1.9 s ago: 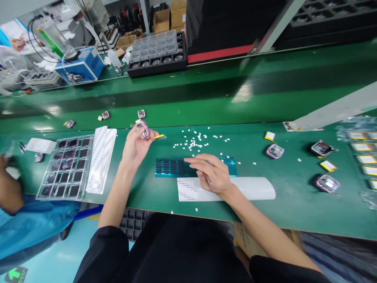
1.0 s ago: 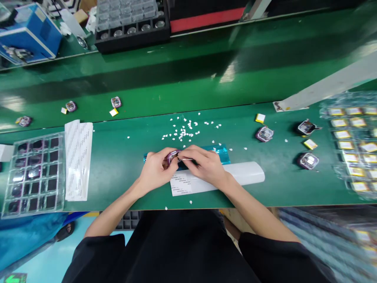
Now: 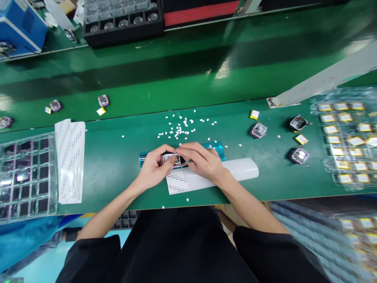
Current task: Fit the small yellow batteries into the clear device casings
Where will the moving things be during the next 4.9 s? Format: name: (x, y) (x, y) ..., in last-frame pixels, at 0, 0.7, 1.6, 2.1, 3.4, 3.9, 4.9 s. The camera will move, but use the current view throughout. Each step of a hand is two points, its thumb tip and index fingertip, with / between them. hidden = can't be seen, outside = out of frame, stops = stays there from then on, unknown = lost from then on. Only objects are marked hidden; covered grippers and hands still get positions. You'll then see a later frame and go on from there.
clear purple casing with wired yellow battery: (171, 160) (172, 160) (170, 161) (173, 164) (177, 187) (175, 194) (189, 193)
metal tweezers: (186, 163) (187, 165) (197, 166) (189, 150) (209, 178) (222, 178) (224, 196)
left hand: (179, 157)/(178, 157) (175, 161)/(174, 154) (170, 157)/(166, 160) (174, 163)/(172, 162) (175, 188)/(183, 179) (176, 190)/(182, 186) (195, 202)/(196, 181)
right hand: (189, 151)/(175, 152) (191, 153)/(175, 153) (185, 159)/(168, 150) (174, 158)/(174, 161) (204, 175)/(192, 183) (218, 174)/(204, 178) (216, 189)/(196, 191)

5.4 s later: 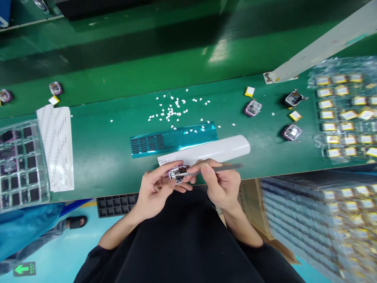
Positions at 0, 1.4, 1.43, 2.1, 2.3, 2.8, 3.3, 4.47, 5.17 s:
clear purple casing with wired yellow battery: (178, 174) (154, 142) (149, 139) (148, 125) (150, 129) (152, 130) (154, 128) (104, 103) (104, 103)
clear purple casing with wired yellow battery: (253, 108) (253, 108) (253, 108) (253, 108) (253, 108) (253, 108) (253, 108) (250, 106) (163, 131)
metal tweezers: (211, 170) (207, 149) (208, 150) (176, 154) (177, 160) (178, 164) (180, 154) (265, 100) (171, 119)
left hand: (180, 178)/(185, 162) (151, 144)/(156, 140) (150, 142)/(154, 139) (149, 125)/(149, 123) (151, 128)/(151, 126) (152, 129)/(146, 132) (155, 127)/(150, 126) (166, 159)/(171, 143) (164, 129)/(160, 114)
right hand: (202, 166)/(184, 169) (195, 141)/(188, 135) (194, 144)/(187, 138) (167, 148)/(153, 149) (166, 147)/(152, 149) (165, 148)/(154, 149) (169, 144)/(154, 141) (236, 111)/(246, 98) (164, 143)/(154, 119)

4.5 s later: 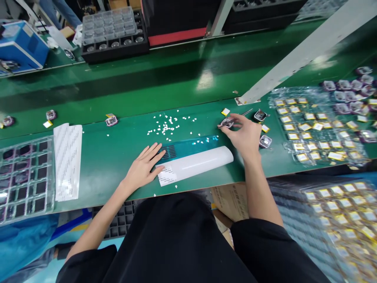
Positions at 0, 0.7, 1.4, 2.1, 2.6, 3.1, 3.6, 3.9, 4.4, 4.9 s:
clear purple casing with wired yellow battery: (227, 123) (158, 140) (148, 138) (151, 145) stops
metal tweezers: (237, 118) (165, 131) (185, 134) (169, 141) (169, 137) (166, 139) (174, 129) (171, 136) (170, 142) (170, 142)
left hand: (163, 167)/(167, 152) (160, 140)/(158, 128) (155, 136)/(152, 135) (157, 144)/(154, 143) (158, 138)/(158, 141) (157, 137)/(158, 141) (158, 142)/(157, 143) (157, 144)/(153, 142) stops
right hand: (218, 126)/(224, 117) (160, 150)/(152, 131) (171, 130)/(167, 132) (160, 145)/(154, 141) (163, 138)/(153, 137) (163, 139)/(150, 137) (166, 131)/(159, 127) (165, 139)/(153, 140) (165, 140)/(155, 142) (165, 142)/(152, 140)

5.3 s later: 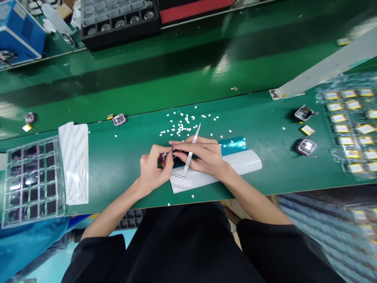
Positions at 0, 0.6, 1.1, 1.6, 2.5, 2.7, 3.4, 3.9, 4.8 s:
clear purple casing with wired yellow battery: (166, 157) (168, 158) (170, 156) (170, 157) (166, 149) (182, 181) (182, 189) (183, 189) (188, 191)
metal tweezers: (192, 149) (193, 150) (200, 137) (196, 156) (215, 154) (226, 144) (213, 180) (226, 181) (223, 184)
left hand: (170, 153)/(171, 153) (170, 153)/(173, 154) (172, 153)/(173, 154) (171, 155)/(170, 154) (170, 146)/(173, 146) (181, 178)/(188, 177) (179, 190)/(190, 187) (182, 188)/(189, 184) (195, 201)/(198, 183)
right hand: (176, 152)/(170, 149) (180, 151)/(173, 149) (189, 137)/(178, 130) (174, 148)/(170, 150) (219, 150)/(181, 131) (232, 145)/(202, 132) (202, 176)/(192, 180) (221, 175)/(208, 181) (209, 181)/(200, 191)

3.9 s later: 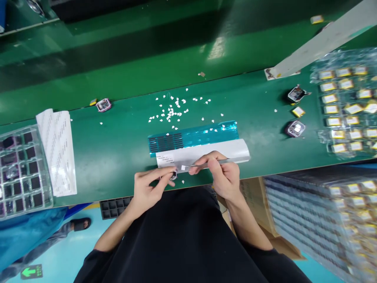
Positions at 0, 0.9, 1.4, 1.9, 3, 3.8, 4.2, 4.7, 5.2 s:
clear purple casing with wired yellow battery: (171, 175) (176, 176) (176, 180) (177, 180) (178, 147) (154, 124) (142, 121) (142, 124) (142, 121)
metal tweezers: (213, 164) (209, 166) (211, 169) (212, 172) (202, 132) (203, 144) (185, 161) (181, 160) (179, 150)
left hand: (171, 173)/(177, 169) (182, 185)/(185, 167) (181, 190)/(186, 169) (178, 186)/(185, 171) (175, 148)/(182, 147) (156, 124)/(158, 127) (150, 123)/(147, 126) (151, 126)/(145, 128) (149, 123)/(146, 118)
right hand: (208, 157)/(196, 165) (195, 164)/(186, 174) (199, 167)/(189, 178) (196, 170)/(185, 178) (193, 129)/(187, 134) (184, 135)/(173, 127) (160, 144)/(151, 143) (159, 147)/(147, 146) (162, 142)/(151, 130)

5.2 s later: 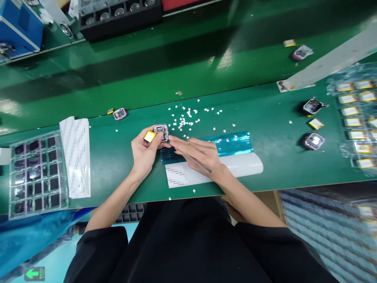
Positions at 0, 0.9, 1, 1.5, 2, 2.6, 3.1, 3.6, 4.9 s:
clear purple casing with wired yellow battery: (120, 114) (119, 113) (119, 113) (123, 123) (173, 139) (169, 141) stops
clear purple casing with wired yellow battery: (161, 132) (136, 96) stops
metal tweezers: (194, 160) (197, 159) (196, 160) (197, 158) (205, 151) (206, 146) (205, 150) (210, 149) (204, 151)
left hand: (165, 132)/(160, 127) (117, 112)/(120, 104) (119, 119)/(120, 111) (128, 124)/(122, 118) (176, 141)/(177, 130) (163, 139)/(174, 134) (165, 138)/(175, 133) (167, 137)/(173, 133) (165, 143)/(175, 134)
right hand: (176, 151)/(169, 141) (181, 145)/(172, 141) (180, 145)/(171, 141) (180, 146)/(170, 141) (186, 147)/(179, 140) (189, 144)/(179, 138) (185, 147)/(176, 141) (191, 144)/(183, 138) (184, 148)/(176, 141)

